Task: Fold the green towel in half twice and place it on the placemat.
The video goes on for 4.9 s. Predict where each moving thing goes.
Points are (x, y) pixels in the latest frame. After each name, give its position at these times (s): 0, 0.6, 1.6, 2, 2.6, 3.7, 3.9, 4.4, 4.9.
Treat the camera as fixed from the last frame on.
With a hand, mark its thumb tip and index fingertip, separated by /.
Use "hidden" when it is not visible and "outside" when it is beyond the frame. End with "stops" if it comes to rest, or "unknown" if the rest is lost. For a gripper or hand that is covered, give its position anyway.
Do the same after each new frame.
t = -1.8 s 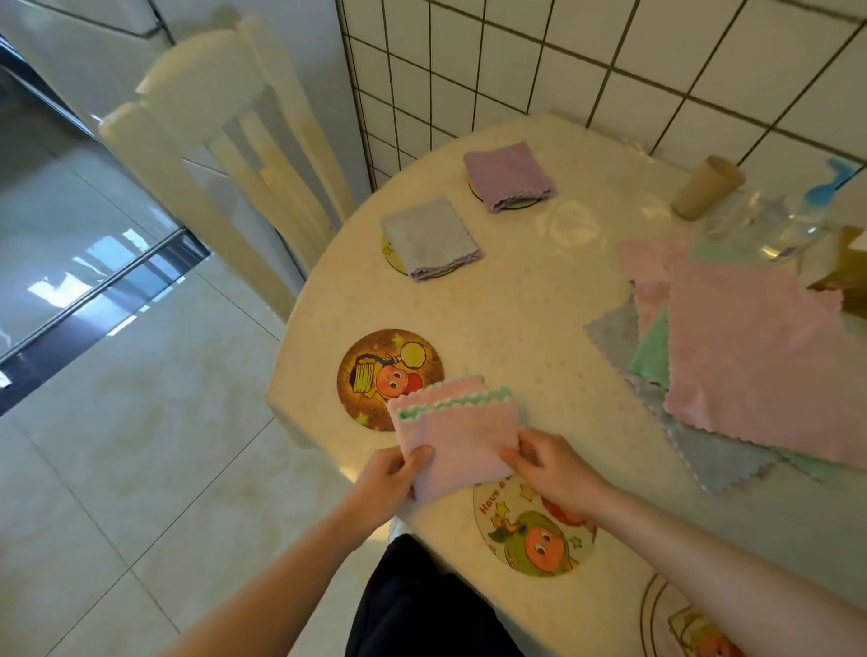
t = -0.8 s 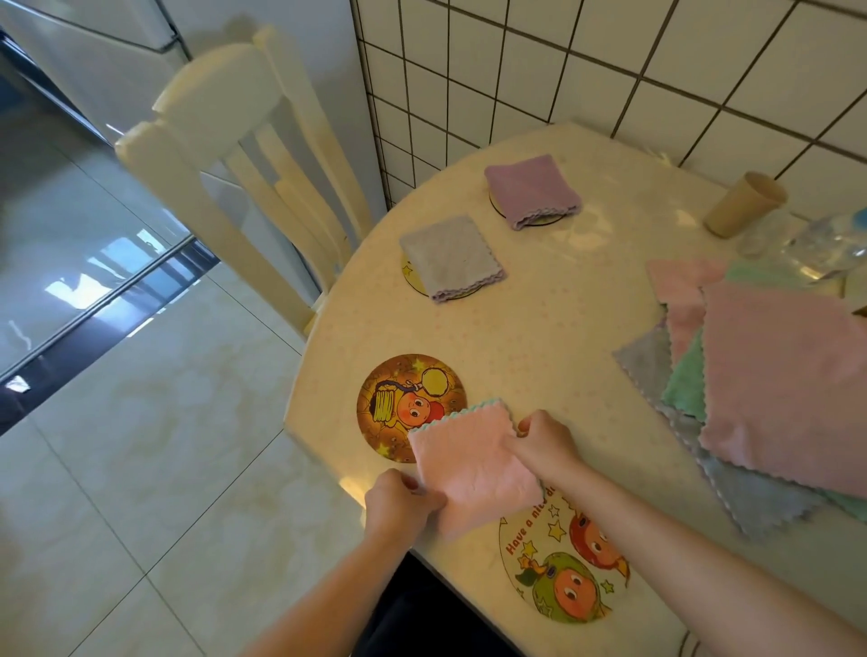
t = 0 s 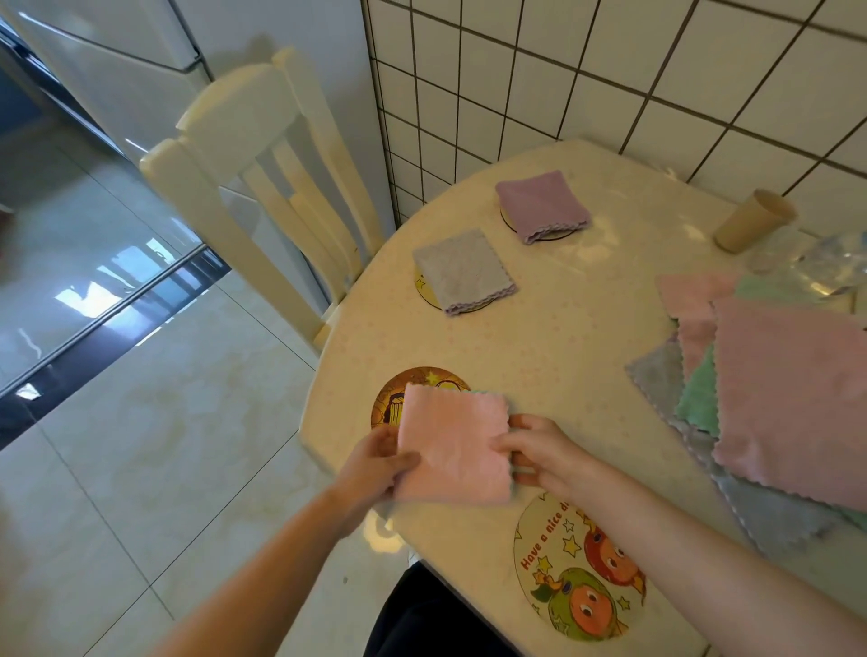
pink towel with green reverse: (454, 444) (435, 417) stops
green towel with pink reverse: (799, 400) (799, 400) (799, 400) (809, 403) (813, 379) outside outside (646, 594) (641, 587)
left hand: (417, 459)/(415, 442) (402, 433)/(388, 393) (616, 481)/(628, 447) (773, 529)/(792, 495) (775, 465)/(777, 440) outside (545, 629)/(549, 627) (578, 506)/(565, 503) (574, 495)/(564, 490)
right hand: (489, 445)/(488, 429) (469, 405)/(477, 394) (768, 492)/(760, 485) outside outside outside outside (807, 643)/(795, 629) (792, 620)/(784, 607)

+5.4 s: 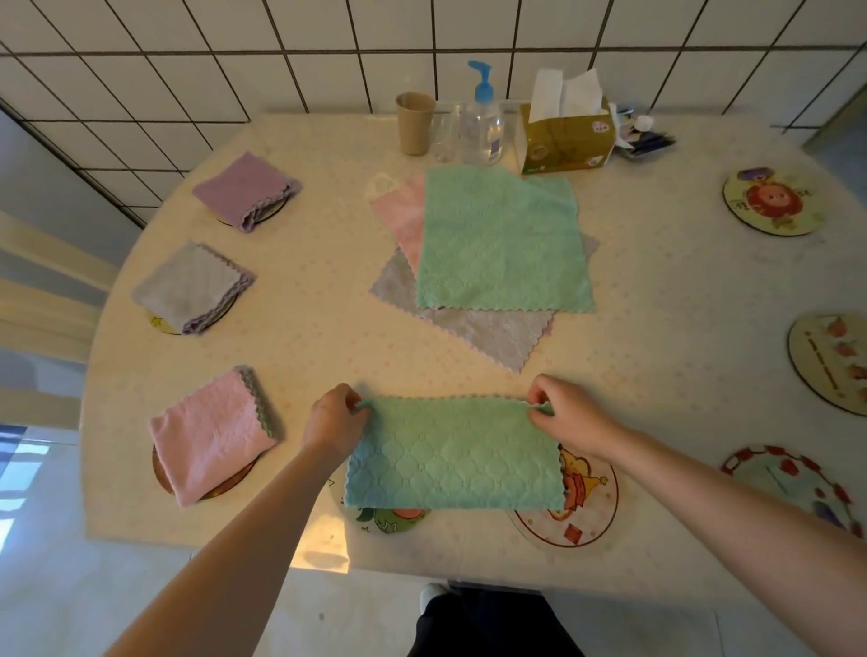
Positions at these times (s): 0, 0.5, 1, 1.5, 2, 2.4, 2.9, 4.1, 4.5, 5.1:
green towel with pink reverse: (455, 452) (455, 450) (453, 455) (449, 468) (455, 464) (459, 462) (462, 459) (457, 457) (452, 464) (467, 515)
left hand: (365, 406)/(358, 405) (373, 423)/(354, 390) (372, 489)/(345, 475) (354, 506)/(335, 482) (431, 477)/(430, 428) (439, 468)/(428, 413) (369, 430)/(364, 407) (492, 538)/(477, 484) (513, 510)/(481, 459) (497, 585)/(491, 541)
right hand: (528, 411)/(532, 407) (524, 417)/(528, 385) (542, 456)/(557, 466) (548, 502)/(556, 494) (522, 422)/(507, 397) (520, 424)/(519, 407) (539, 390)/(549, 398) (552, 508)/(526, 494) (541, 496)/(526, 502) (560, 481)/(506, 503)

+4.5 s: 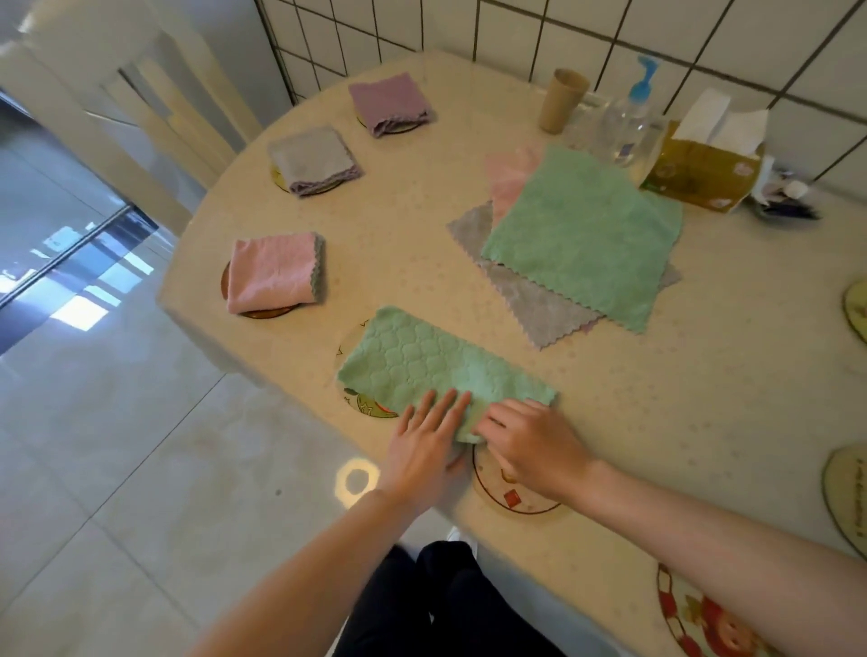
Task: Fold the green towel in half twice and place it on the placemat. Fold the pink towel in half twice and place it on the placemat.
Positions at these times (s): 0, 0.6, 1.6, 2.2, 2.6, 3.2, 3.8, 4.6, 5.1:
green towel with pink reverse: (440, 375) (432, 427) (401, 376) (399, 376) (398, 370) (374, 359) (387, 365) stops
pink towel with green reverse: (588, 234) (588, 234) (588, 234) (588, 234) (588, 234) (588, 234) (588, 234) (594, 215) (608, 192)
left hand: (472, 446)/(467, 394) (426, 494)/(440, 465) (365, 366)/(362, 368) (360, 362)/(349, 354) (359, 358)/(349, 352) (335, 346)/(333, 334) (421, 281)/(442, 263) (557, 273)/(539, 255) (515, 188)/(539, 175)
right hand: (500, 444)/(485, 441) (526, 453)/(469, 440) (426, 347)/(438, 355) (427, 353)/(455, 352) (419, 359)/(439, 347) (410, 350)/(420, 336) (574, 323)/(573, 313) (657, 249)/(651, 248) (705, 224)/(700, 219)

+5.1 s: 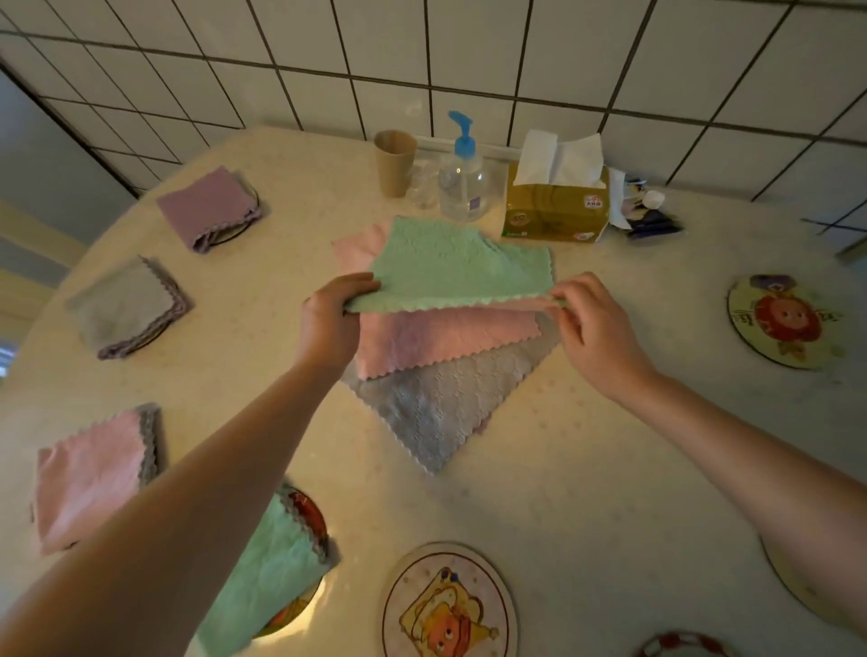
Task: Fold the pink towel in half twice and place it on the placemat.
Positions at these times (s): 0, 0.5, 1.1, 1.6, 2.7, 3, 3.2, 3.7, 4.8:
pink towel with green reverse: (458, 272) (465, 501) outside (476, 616) (477, 615) (476, 620) (476, 618) (471, 644) outside
left hand: (346, 309)/(370, 284) (341, 579)/(366, 554) outside (359, 577)/(357, 613) outside outside outside outside outside
right hand: (557, 307)/(551, 300) (585, 615)/(561, 588) outside (598, 591)/(599, 626) outside outside outside outside (604, 653)/outside

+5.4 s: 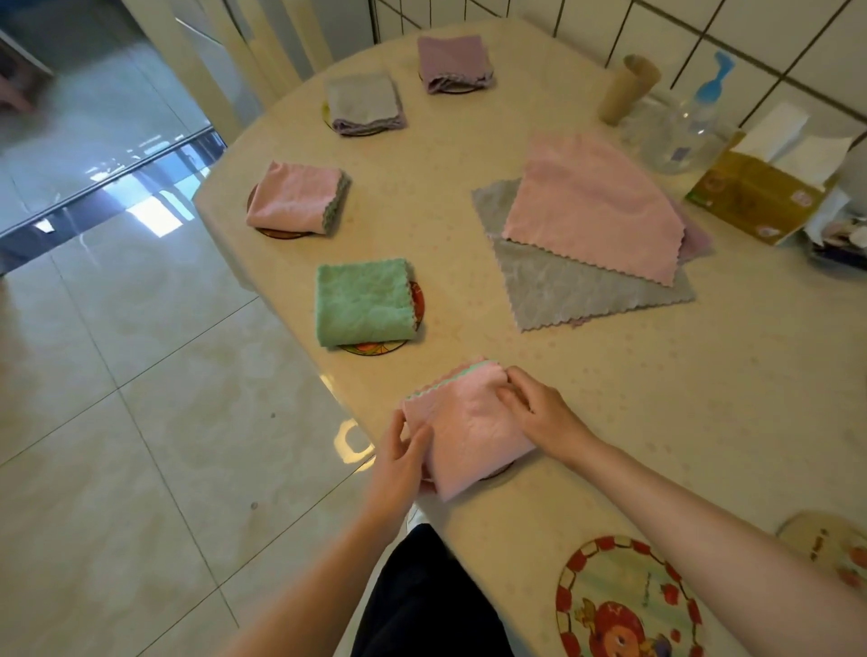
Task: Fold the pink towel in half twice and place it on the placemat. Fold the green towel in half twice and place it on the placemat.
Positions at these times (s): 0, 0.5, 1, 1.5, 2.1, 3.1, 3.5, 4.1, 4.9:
green towel with pink reverse: (595, 209) (595, 209) (595, 209) (595, 209) (595, 209) (592, 206) (592, 187) (632, 176) (863, 361)
left hand: (428, 425)/(434, 415) (412, 397)/(407, 414) (410, 388)/(397, 385) (422, 394)/(406, 393) (436, 388)/(424, 378) (524, 245)/(542, 232) (547, 245)/(550, 220) (561, 157)/(577, 159) (863, 245)/outside
right hand: (500, 392)/(506, 399) (487, 370)/(504, 385) (489, 369)/(511, 376) (491, 408)/(534, 407) (510, 432)/(523, 431) (643, 285)/(635, 269) (652, 237)/(648, 231) (727, 221)/(718, 199) outside

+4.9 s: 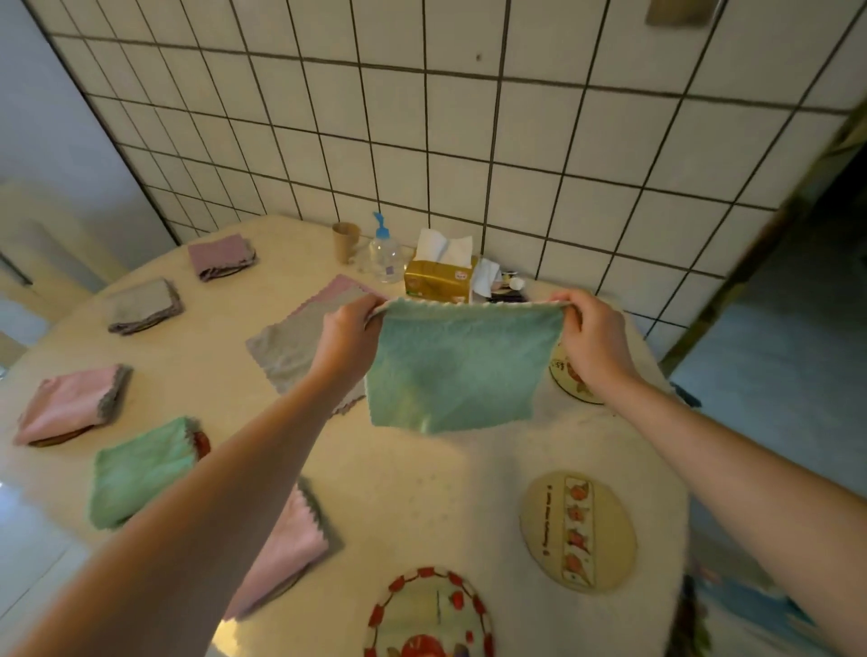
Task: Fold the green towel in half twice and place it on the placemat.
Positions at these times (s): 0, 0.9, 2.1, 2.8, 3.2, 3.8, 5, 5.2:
green towel with pink reverse: (461, 363) (452, 557) (446, 506) (445, 504) (437, 479) (435, 477) (458, 608) (454, 602)
left hand: (381, 307)/(394, 305) (359, 653)/(382, 644) (357, 483)/(361, 470) (359, 486)/(366, 473) (348, 451)/(355, 438) (409, 549)/(408, 503) outside/(457, 635) outside/(454, 623)
right hand: (569, 304)/(548, 296) (559, 632)/(544, 626) (520, 464)/(516, 453) (501, 473)/(499, 452) (505, 447)/(513, 439) (542, 561)/(493, 518) (562, 625)/(486, 603) outside/(480, 607)

